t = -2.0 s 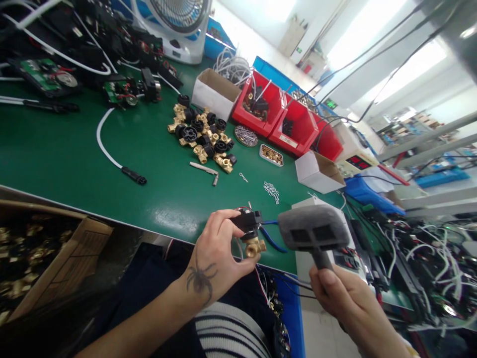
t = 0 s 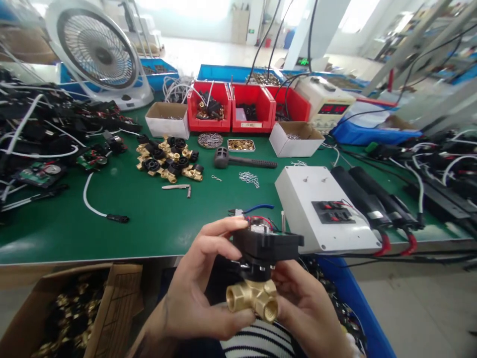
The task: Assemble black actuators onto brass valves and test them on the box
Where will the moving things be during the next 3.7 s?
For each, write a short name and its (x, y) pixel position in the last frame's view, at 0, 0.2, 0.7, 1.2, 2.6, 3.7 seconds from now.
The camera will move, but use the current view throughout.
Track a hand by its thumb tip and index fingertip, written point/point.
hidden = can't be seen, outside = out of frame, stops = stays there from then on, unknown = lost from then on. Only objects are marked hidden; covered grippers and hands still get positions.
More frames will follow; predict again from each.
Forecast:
black actuator assembled on brass valve: (261, 266) (255, 257) (240, 243) (210, 216) stops
white test cable with black connector: hidden hidden hidden (346, 254) (346, 256) (413, 275)
right hand: (262, 313)/(246, 262) (258, 298)/(266, 260) (262, 297)/(269, 266) (286, 294)/(274, 292) (290, 242)/(290, 251) (335, 271)/(326, 267)

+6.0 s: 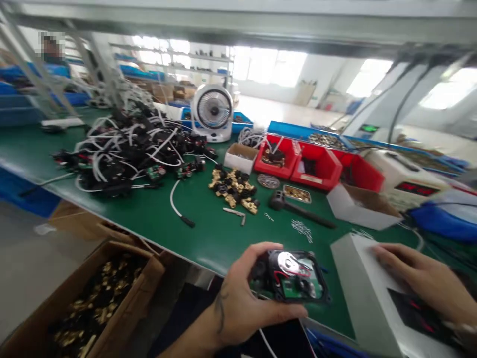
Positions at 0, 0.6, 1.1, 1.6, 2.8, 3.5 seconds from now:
black actuator assembled on brass valve: (291, 277) (293, 280) (296, 280) (297, 278) (281, 280) (267, 282)
left hand: (310, 318)/(281, 250) (287, 269)/(280, 250) (282, 260)/(286, 253) (282, 261)/(284, 250) (265, 257)/(297, 275) (275, 271)/(298, 275)

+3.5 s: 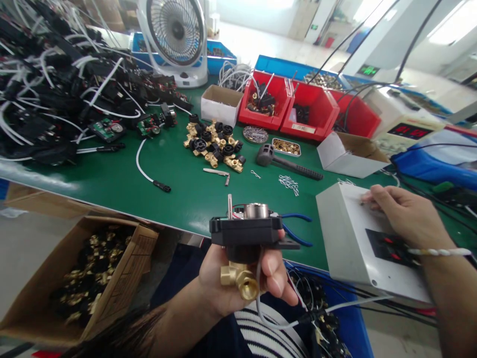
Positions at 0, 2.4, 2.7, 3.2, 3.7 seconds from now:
black actuator assembled on brass valve: (246, 245) (191, 210) (205, 223) (238, 239) (234, 241)
white test cable with black connector: (356, 302) (341, 298) (361, 308) (367, 314) (365, 310)
left hand: (257, 230)/(285, 230) (158, 184)/(203, 182) (166, 191)/(213, 186) (195, 204)/(237, 197) (187, 203)/(239, 199)
right hand: (366, 184)/(364, 200) (279, 285)/(272, 275) (282, 291)/(273, 281) (286, 297)/(276, 287) (286, 296)/(276, 286)

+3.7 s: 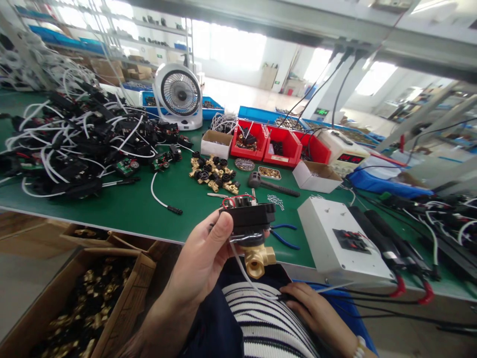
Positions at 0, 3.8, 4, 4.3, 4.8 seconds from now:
black actuator with open circuit board: (174, 154) (174, 154) (172, 156) (179, 187) (194, 207)
white test cable with black connector: (339, 286) hidden hidden (382, 310) (407, 312)
left hand: (229, 209)/(248, 209) (179, 201)/(177, 202) (192, 209)/(196, 208) (251, 242)/(253, 238) (276, 275)/(280, 269)

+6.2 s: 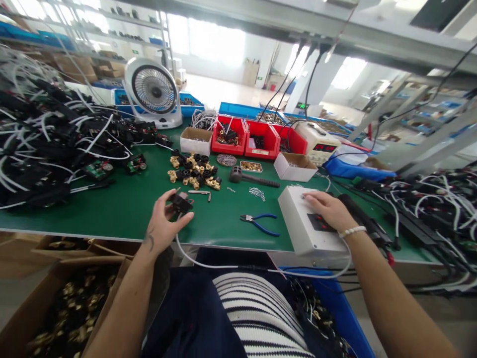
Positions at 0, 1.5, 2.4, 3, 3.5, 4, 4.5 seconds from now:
black actuator with open circuit board: (180, 207) (266, 266) (264, 265) (233, 227) (228, 226) stops
brass valve with black round collar: hidden hidden hidden (199, 185) (189, 186) (251, 247) (260, 249)
L-shaped metal wrench: (200, 192) (200, 192) (200, 192) (200, 192) (206, 203) stops
left hand: (192, 213)/(176, 190) (251, 278)/(239, 250) (237, 262)/(242, 253) (207, 186)/(206, 182) (200, 190)/(195, 183) (258, 242)/(245, 219) (242, 230)/(244, 217)
right hand: (308, 194)/(304, 193) (255, 289)/(277, 243) (252, 291)/(273, 244) (232, 232)/(236, 221) (242, 239)/(246, 219) (249, 264)/(254, 238) (264, 274)/(264, 239)

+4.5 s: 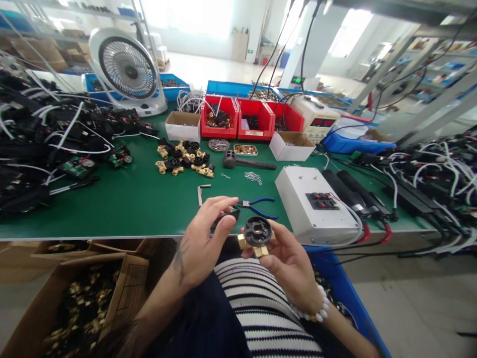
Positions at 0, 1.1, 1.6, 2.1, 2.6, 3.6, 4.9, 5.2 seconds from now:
brass valve with black round collar: (256, 236) hidden hidden hidden (251, 235) (241, 245) (244, 241) (243, 235)
blue-handled cutting pliers: (257, 207) (266, 229) (360, 253) (324, 262) (293, 254) (286, 252) (293, 244) (288, 249)
right hand: (262, 261)/(260, 225) (282, 222)/(271, 230) (363, 248)/(322, 234) (295, 257)/(281, 246) (281, 236)/(269, 264) (274, 240)/(270, 271) (285, 224)/(271, 246) (278, 231)/(267, 257)

